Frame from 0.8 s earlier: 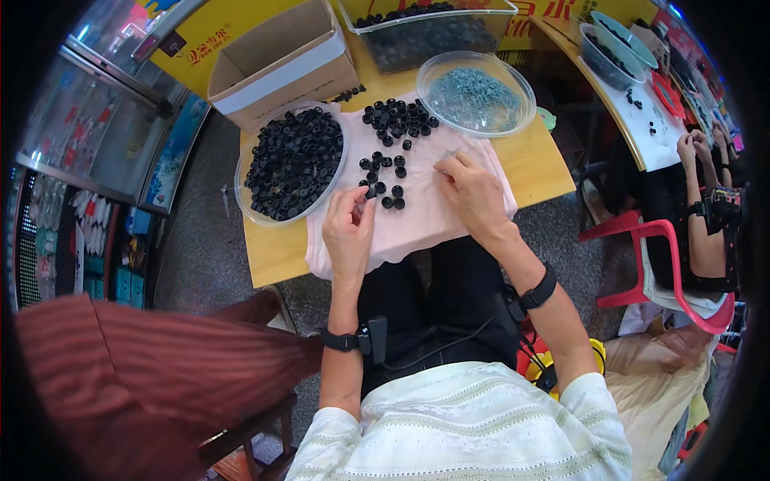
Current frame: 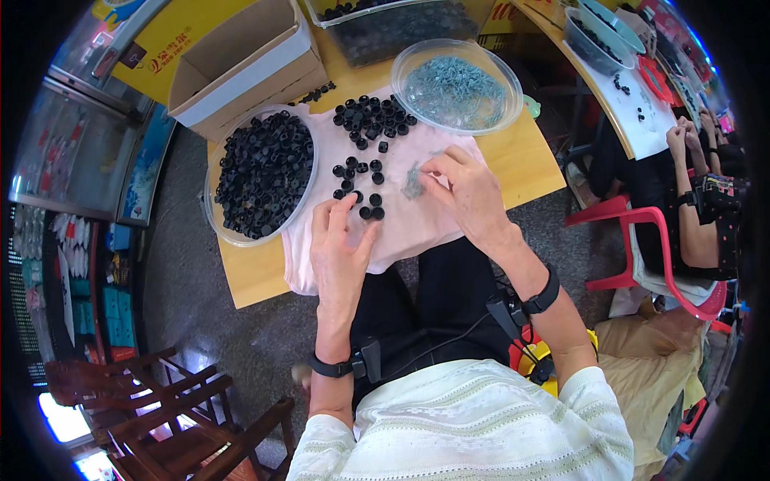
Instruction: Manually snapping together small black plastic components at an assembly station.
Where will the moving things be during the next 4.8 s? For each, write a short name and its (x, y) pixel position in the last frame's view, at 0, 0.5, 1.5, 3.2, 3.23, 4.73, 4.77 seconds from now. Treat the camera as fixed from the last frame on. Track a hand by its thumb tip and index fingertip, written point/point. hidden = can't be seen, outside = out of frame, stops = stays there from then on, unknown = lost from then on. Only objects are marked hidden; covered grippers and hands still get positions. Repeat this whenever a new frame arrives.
pinch of small blue-grey pins: hidden hidden (434, 113) (408, 173) stops
left hand: (371, 223)/(354, 199) (366, 214)/(356, 193) (356, 196)/(355, 183) (276, 195)/(269, 183) (265, 194)/(256, 181) (273, 219)/(258, 181) (274, 220)/(261, 181)
right hand: (429, 181)/(431, 173) (406, 164)/(406, 126) (445, 126)/(427, 112) (448, 197)/(437, 180) (448, 195)/(436, 177) (299, 196)/(290, 185) (298, 196)/(290, 186)

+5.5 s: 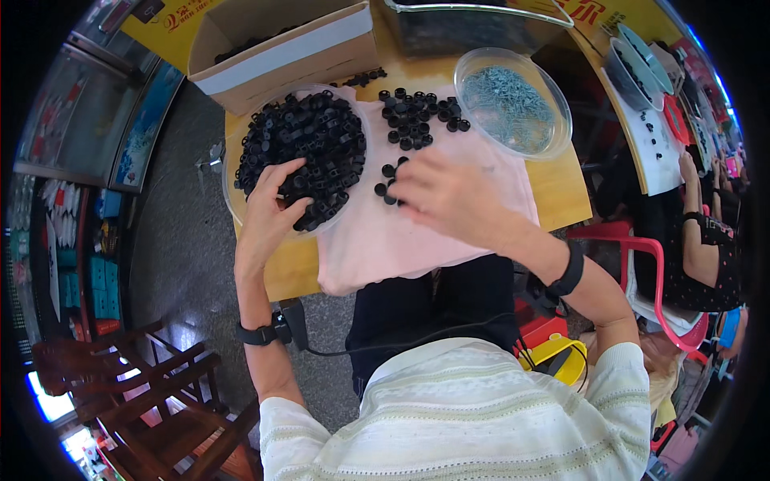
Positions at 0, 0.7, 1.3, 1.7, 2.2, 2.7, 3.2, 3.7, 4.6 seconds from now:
small group of black plastic caps: (392, 183) (418, 164) hidden hidden hidden hidden hidden hidden hidden
handful of black plastic parts: (318, 184) (318, 184) (318, 184) (307, 185) (310, 176) (296, 173) (355, 162) (414, 181) (400, 188)
left hand: (304, 204)/(303, 162) (304, 211)/(301, 168) (296, 217)/(301, 169) (309, 211)/(287, 162) (319, 202)/(306, 155) (310, 196)/(299, 156) (363, 184)/(355, 141) (405, 201)/(409, 159) (383, 228)/(388, 197)
right hand: (409, 203)/(405, 192) (407, 152)/(397, 140) (405, 160)/(397, 153) (341, 196)/(332, 167) (330, 188)/(329, 163) (314, 182)/(304, 151) (376, 171)/(360, 139) (414, 194)/(405, 174) (426, 194)/(404, 157)

